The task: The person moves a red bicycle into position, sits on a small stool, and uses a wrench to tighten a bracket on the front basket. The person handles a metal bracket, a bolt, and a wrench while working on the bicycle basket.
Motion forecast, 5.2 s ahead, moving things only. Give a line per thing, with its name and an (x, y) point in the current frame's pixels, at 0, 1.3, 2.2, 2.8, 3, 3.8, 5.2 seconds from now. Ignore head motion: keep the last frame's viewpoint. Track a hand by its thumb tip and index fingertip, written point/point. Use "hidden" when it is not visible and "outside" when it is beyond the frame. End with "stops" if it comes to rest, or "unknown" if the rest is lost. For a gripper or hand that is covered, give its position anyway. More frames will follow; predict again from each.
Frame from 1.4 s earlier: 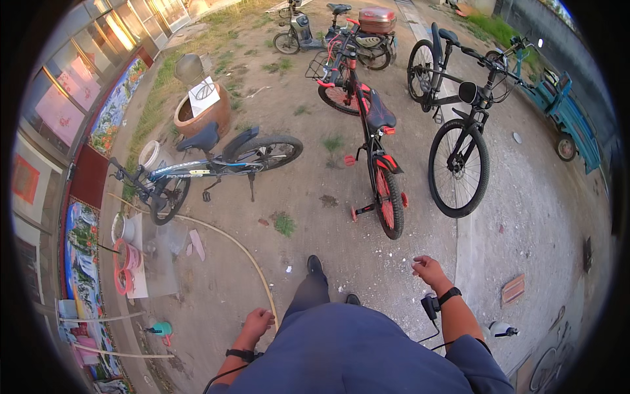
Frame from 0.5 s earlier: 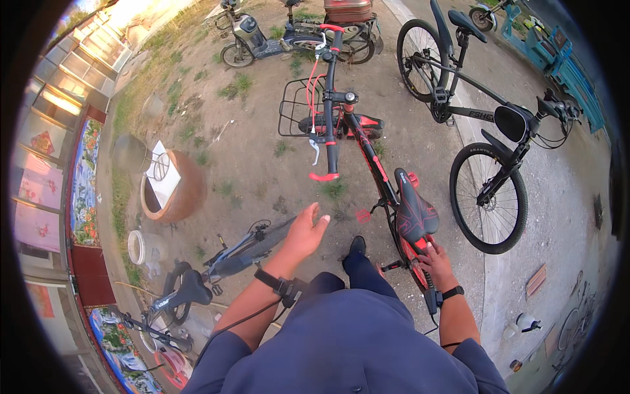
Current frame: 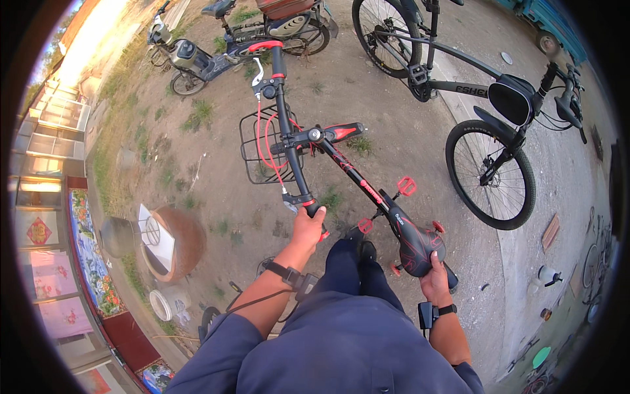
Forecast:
red and black child's bicycle with basket: (360, 183) (409, 283) (408, 323) (432, 331) (442, 331) (474, 341) (480, 384)
left hand: (323, 208)/(319, 213) (373, 304)/(368, 302) (482, 291)/(491, 288) (532, 296)/(536, 298) (542, 301)/(546, 302) (553, 336)/(555, 338) outside
right hand: (437, 253)/(430, 245) (409, 378)/(407, 370) outside/(365, 390) outside/(386, 387) outside/(393, 386) outside/(429, 383) outside

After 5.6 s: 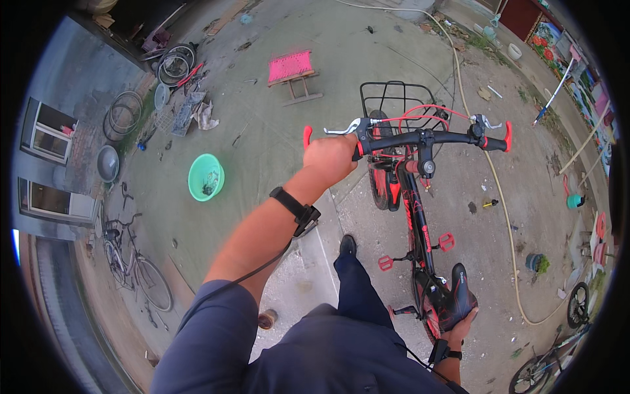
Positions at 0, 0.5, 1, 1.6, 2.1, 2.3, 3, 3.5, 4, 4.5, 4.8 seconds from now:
red and black child's bicycle with basket: (417, 219) (388, 103) (356, 42) (317, 11) (296, 10) (291, 10) (280, 3) (278, 4) (280, 4) stops
left hand: (351, 159)/(346, 148) (332, 61)/(328, 54) (311, 23)/(307, 20) (285, 14)/(279, 13) (259, 30)/(251, 32) (253, 32)/(245, 34) (253, 12)/(244, 16) (246, 11)/(239, 14) (245, 9)/(239, 11) (242, 16)/(235, 18) (244, 18)/(236, 20)
right hand: (478, 306)/(461, 299) (467, 207)/(447, 213) (427, 101)/(415, 119) (376, 32)/(369, 46) (362, 8)/(363, 22) (358, 1)/(361, 14) (330, 3)/outside (336, 4)/outside (344, 6)/outside (337, 2)/outside outside/(350, 5)

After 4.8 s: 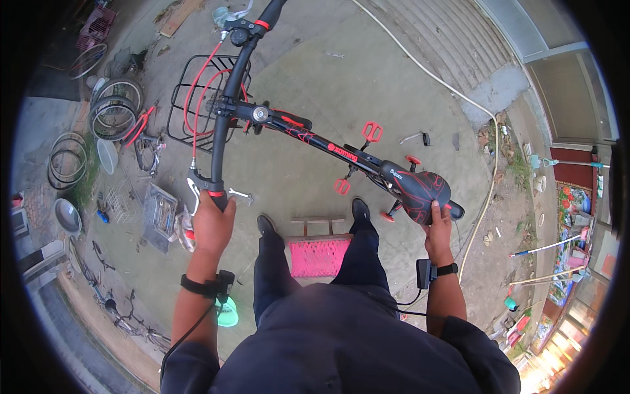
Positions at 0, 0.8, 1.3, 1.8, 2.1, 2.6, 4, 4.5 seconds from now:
red and black child's bicycle with basket: (325, 146) (302, 141) (290, 127) (292, 102) (298, 99) (302, 101) (296, 96) (296, 96)
left hand: (232, 200)/(213, 196) (221, 210)/(206, 209) (223, 236)/(207, 237) (248, 210)/(228, 208) (240, 211)/(215, 195) (196, 235)/(188, 229) (249, 227)/(245, 224) (247, 223)/(242, 220)
right hand: (437, 202)/(436, 198) (434, 176)/(421, 178) (432, 89)/(421, 97) (412, 50)/(407, 56) (413, 51)/(413, 52) (415, 54)/(424, 49) (345, 180)/(349, 172) (340, 174)/(344, 166)

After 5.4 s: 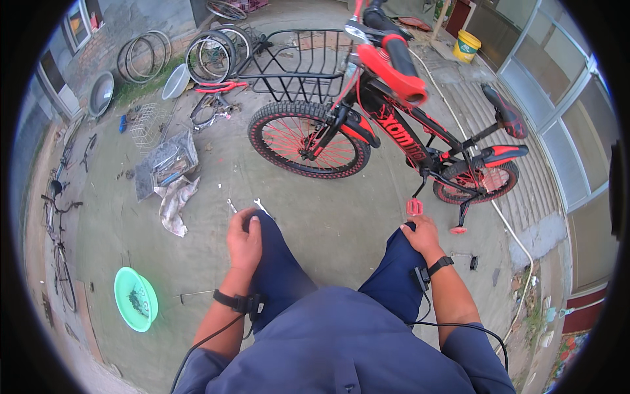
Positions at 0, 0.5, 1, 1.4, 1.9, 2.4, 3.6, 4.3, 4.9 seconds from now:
bent dark metal bracket: (183, 296) (183, 296) (183, 296) (183, 296) (183, 296) (183, 296) (194, 295) (246, 212) (297, 222)
left hand: (253, 218)/(250, 210) (229, 236)/(227, 235) (248, 245)/(245, 246) (253, 238)/(250, 238) (256, 277)/(254, 277) (251, 309)/(245, 309) (196, 296)/(196, 296) (236, 243)/(239, 235) (269, 234)/(279, 225)
right hand: (404, 226)/(410, 219) (394, 224)/(401, 215) (375, 237)/(378, 229) (375, 239)/(377, 233) (361, 230)/(361, 226) (345, 224)/(344, 219) (324, 223)/(327, 217) (291, 204)/(288, 193) (326, 234)/(317, 229)

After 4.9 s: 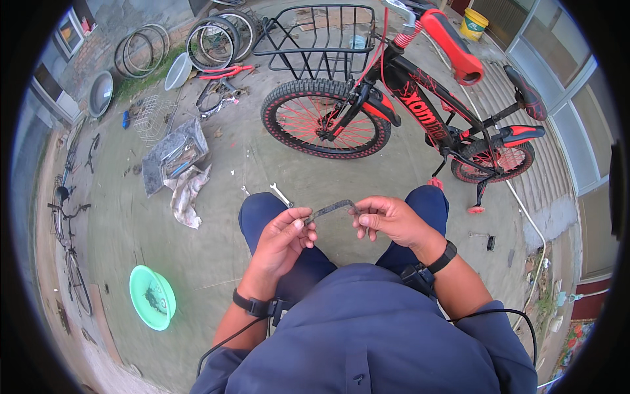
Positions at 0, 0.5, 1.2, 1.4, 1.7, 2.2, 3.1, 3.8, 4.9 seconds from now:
bent dark metal bracket: (332, 208) (344, 180) (365, 150) (373, 152) (382, 159) (403, 185) (389, 187) (374, 184) (362, 156)
left hand: (299, 222)/(308, 212) (316, 186)/(320, 176) (342, 153)/(348, 144) (351, 153)/(357, 144) (362, 161)/(366, 151) (375, 191)/(374, 193) (373, 192)/(373, 191) (364, 190)/(358, 189) (337, 156)/(343, 158)
right hand: (359, 219)/(349, 213) (365, 198)/(356, 192) (383, 171)/(375, 162) (386, 172)/(382, 158) (394, 177)/(389, 172) (414, 200)/(413, 193) (387, 195)/(398, 195) (376, 189)/(387, 192) (371, 169)/(367, 157)

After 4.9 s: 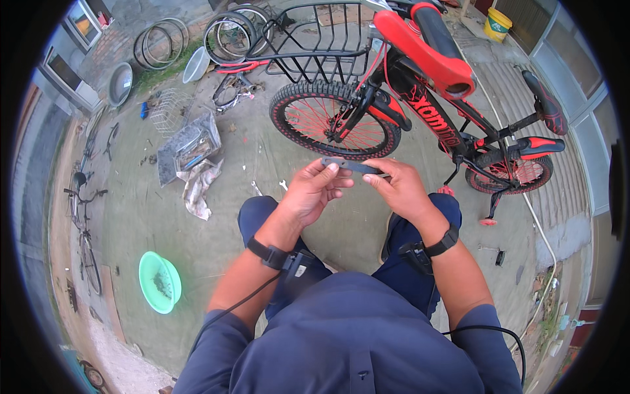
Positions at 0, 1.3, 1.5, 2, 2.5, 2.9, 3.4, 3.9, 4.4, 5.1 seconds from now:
bent dark metal bracket: (354, 166) (336, 93) (341, 85) (350, 77) (350, 76) (350, 76) (348, 70) stops
left hand: (332, 163)/(339, 165) (328, 79)/(330, 78) (336, 73)/(340, 74) (346, 74)/(348, 73) (348, 75)/(349, 74) (349, 73)/(350, 75) (349, 68)/(351, 71) stops
right hand: (367, 179)/(365, 165) (396, 175)/(397, 165) (398, 178)/(398, 170) (393, 180)/(393, 173) (377, 151)/(383, 133) (337, 115)/(350, 87) (331, 110)/(343, 86) (330, 109)/(342, 83) (330, 111)/(342, 82) (329, 114)/(341, 87)

